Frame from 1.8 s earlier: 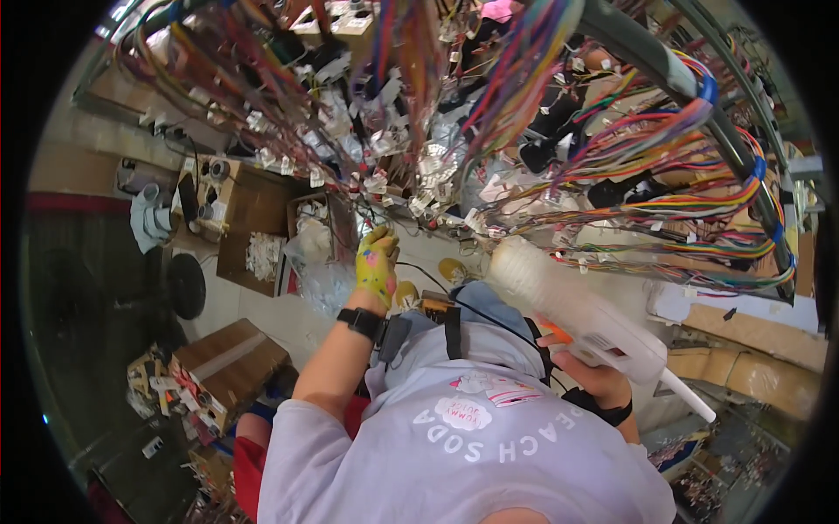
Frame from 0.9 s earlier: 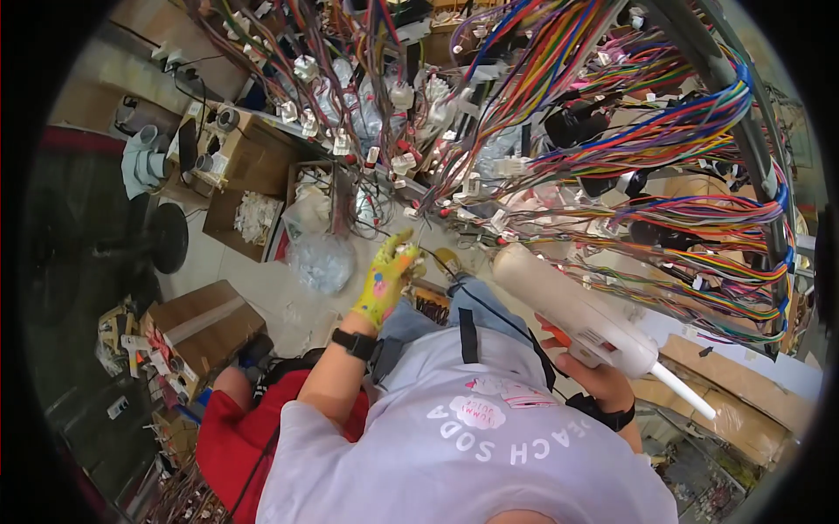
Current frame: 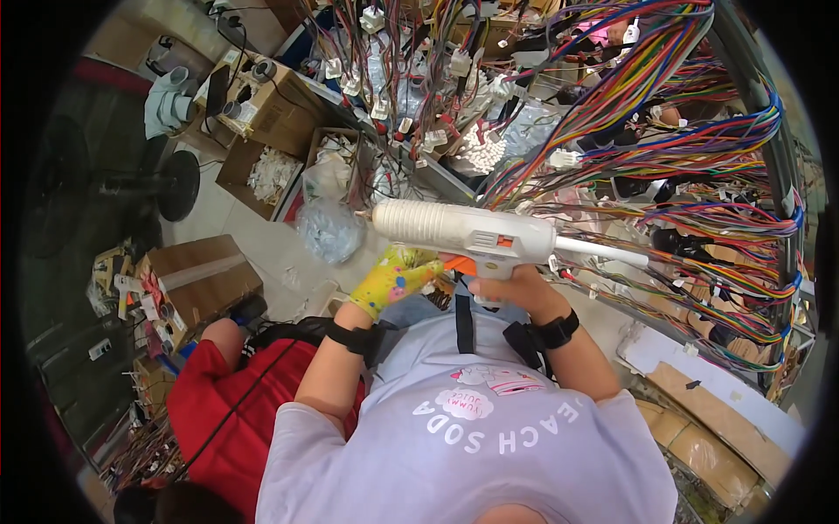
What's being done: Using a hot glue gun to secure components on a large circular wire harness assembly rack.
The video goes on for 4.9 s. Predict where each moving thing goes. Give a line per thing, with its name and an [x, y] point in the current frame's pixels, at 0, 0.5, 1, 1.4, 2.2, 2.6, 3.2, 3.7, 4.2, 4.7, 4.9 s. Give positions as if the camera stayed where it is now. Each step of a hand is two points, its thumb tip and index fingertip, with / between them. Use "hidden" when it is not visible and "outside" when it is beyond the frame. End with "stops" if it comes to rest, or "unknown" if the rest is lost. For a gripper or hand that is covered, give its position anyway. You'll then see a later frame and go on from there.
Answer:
white hot glue gun: [472, 237] [488, 241] [507, 233] [514, 231] [517, 268] [528, 283] [556, 297] [538, 296] [527, 286] [501, 282] [500, 287]
multicolored wire harness with white connectors: [590, 115] [608, 123] [601, 102] [601, 103] [581, 94] [578, 89] [587, 106] [592, 113] [570, 115] [551, 114] [547, 122]
left hand: [433, 275]/[436, 258] [458, 256]/[455, 226] [418, 214]/[415, 203] [417, 209]/[421, 188] [416, 220]/[424, 183] [404, 207]/[410, 193] [418, 225]/[430, 221] [417, 225]/[429, 216] [432, 236]/[428, 206] [384, 241]/[361, 218] [385, 250]/[368, 219]
right hand: [473, 290]/[468, 251] [480, 297]/[478, 255] [492, 293]/[486, 247] [498, 296]/[496, 240] [505, 324]/[500, 259] [515, 343]/[512, 268] [541, 345]/[545, 296] [530, 346]/[532, 301] [520, 330]/[519, 308] [502, 325]/[498, 300] [498, 331]/[494, 299]

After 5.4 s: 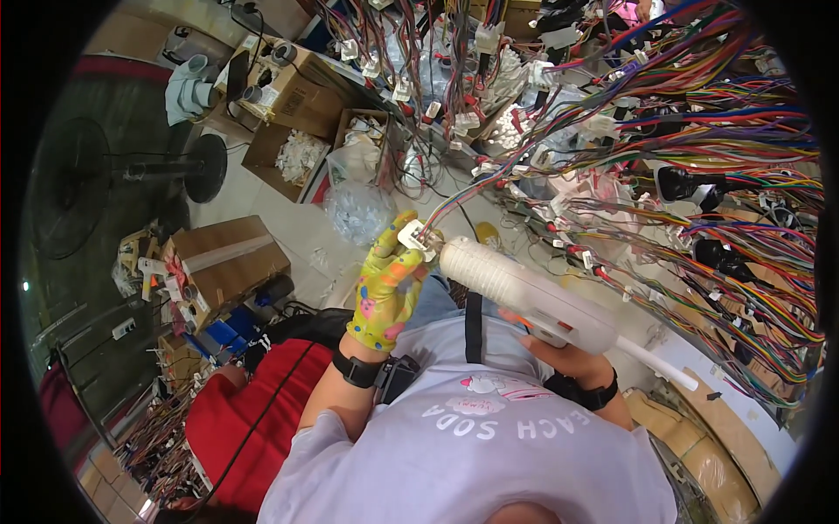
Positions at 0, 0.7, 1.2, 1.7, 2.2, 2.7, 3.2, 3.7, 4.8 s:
left hand: [415, 254]/[411, 215] [428, 253]/[421, 208] [421, 244]/[418, 200] [413, 240]/[412, 197] [419, 239]/[416, 197] [418, 241]/[418, 199] [416, 227]/[435, 207] [416, 228]/[439, 211] [408, 232]/[433, 215]
right hand: [526, 340]/[525, 300] [517, 341]/[519, 320] [520, 340]/[518, 323] [523, 335]/[524, 327] [527, 335]/[527, 325] [531, 334]/[529, 323] [529, 337]/[528, 325] [528, 343]/[527, 322] [534, 342]/[534, 318]

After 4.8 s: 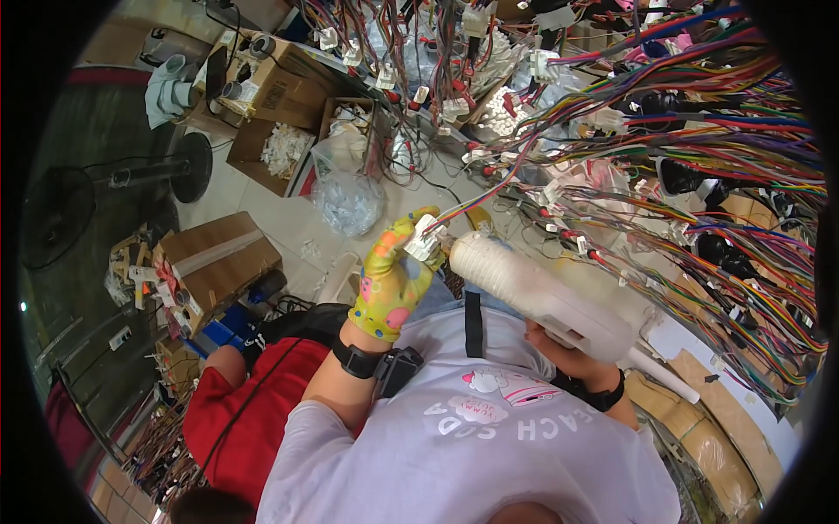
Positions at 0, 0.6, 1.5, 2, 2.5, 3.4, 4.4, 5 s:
white hot glue gun: [545, 296] [551, 296] [552, 290] [550, 290] [548, 292] [554, 293] [560, 287] [561, 284]
left hand: [397, 230]/[423, 210] [420, 227]/[427, 197] [447, 239]/[432, 202] [448, 240]/[428, 206] [449, 240]/[426, 206] [446, 240]/[430, 206] [445, 239]/[432, 203] [442, 241]/[438, 199]
right hand: [532, 339]/[531, 314] [534, 342]/[533, 315] [537, 337]/[534, 300] [535, 337]/[530, 306] [536, 334]/[530, 308] [541, 334]/[537, 307] [544, 333]/[542, 306] [546, 331]/[544, 298]

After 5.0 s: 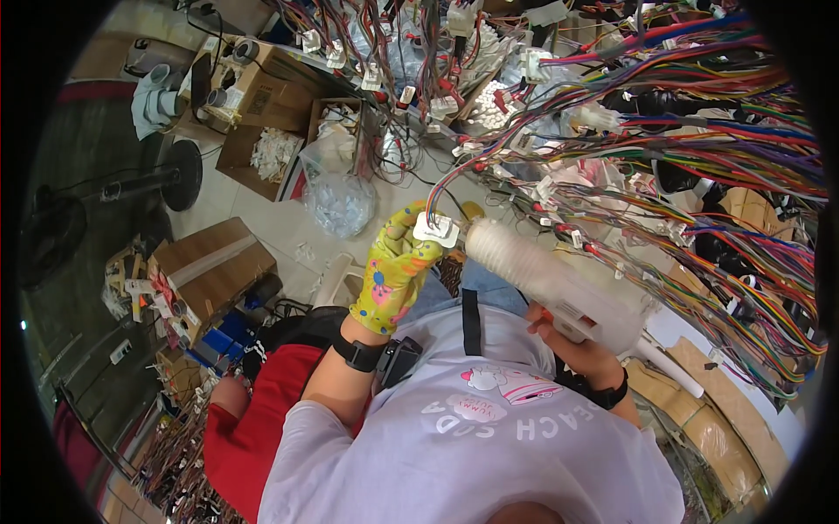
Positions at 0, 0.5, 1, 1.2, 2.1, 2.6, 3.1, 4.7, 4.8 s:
white hot glue gun: [556, 284] [553, 295] [546, 294] [549, 287] [536, 251] [542, 270] [543, 270] [540, 265] [539, 264]
multicolored wire harness with white connectors: [577, 94] [579, 93] [576, 91] [575, 84] [586, 60] [591, 74] [601, 66] [577, 50] [576, 49]
left hand: [433, 247]/[427, 203] [432, 241]/[413, 205] [435, 249]/[416, 218] [437, 244]/[417, 214] [417, 214]/[428, 200] [420, 215]/[430, 212] [425, 209]/[434, 212] stops
right hand: [542, 332]/[539, 299] [541, 338]/[537, 307] [535, 338]/[530, 311] [536, 332]/[532, 304] [527, 309]/[532, 254] [532, 330]/[536, 270] stops

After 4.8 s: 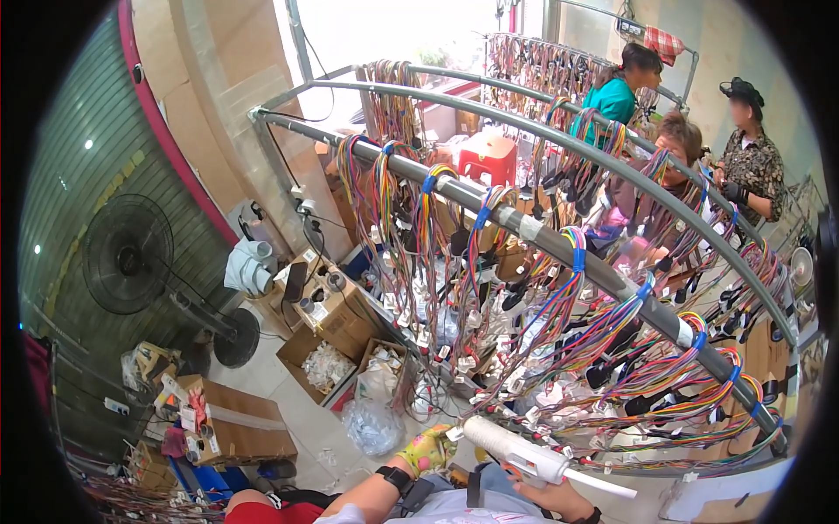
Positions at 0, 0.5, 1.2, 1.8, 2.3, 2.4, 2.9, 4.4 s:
white hot glue gun: [518, 451] [517, 451] [516, 453] [519, 456] [513, 456] [511, 456] [512, 469] [527, 470]
multicolored wire harness with white connectors: [551, 314] [553, 315] [552, 319] [553, 317] [559, 308] [556, 307] [549, 316] [511, 347]
left hand: [448, 427]/[454, 427] [448, 428]/[452, 430] [450, 429]/[456, 431] [452, 429]/[457, 431] [451, 425]/[461, 426] [450, 423]/[459, 424] [452, 432]/[464, 433] [459, 415]/[463, 405]
right hand: [516, 490]/[515, 459] [515, 491]/[514, 459] [514, 492]/[514, 459] [517, 493]/[517, 463] [515, 493]/[515, 476] [513, 493]/[514, 476] [518, 500]/[521, 483] [523, 500]/[525, 481]

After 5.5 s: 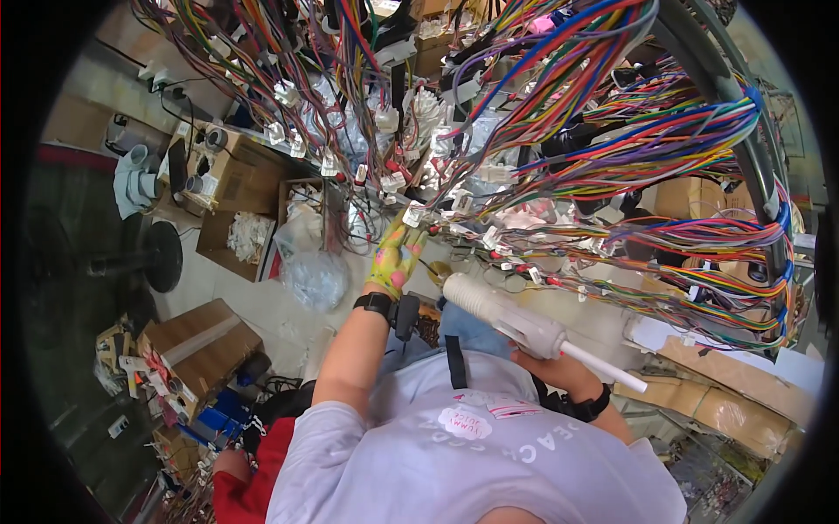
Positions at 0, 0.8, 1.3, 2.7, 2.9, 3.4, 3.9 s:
white hot glue gun: [507, 317] [536, 321] [544, 322] [517, 321] stops
multicolored wire harness with white connectors: [531, 98] [466, 119] stops
multicolored wire harness with white connectors: [636, 155] [636, 155] [630, 138] [630, 186] [628, 189] [628, 193] [627, 197]
left hand: [401, 231]/[403, 214] [440, 242]/[449, 234] [449, 213]/[446, 211] [437, 288]/[440, 267] [439, 289]/[437, 267] [440, 293]/[439, 268] [431, 293]/[434, 267]
right hand: [511, 359]/[511, 336] [531, 359]/[532, 334] [537, 362]/[540, 327] [518, 362]/[514, 329] [517, 363]/[510, 334] [514, 362]/[509, 343] [513, 365]/[510, 351]

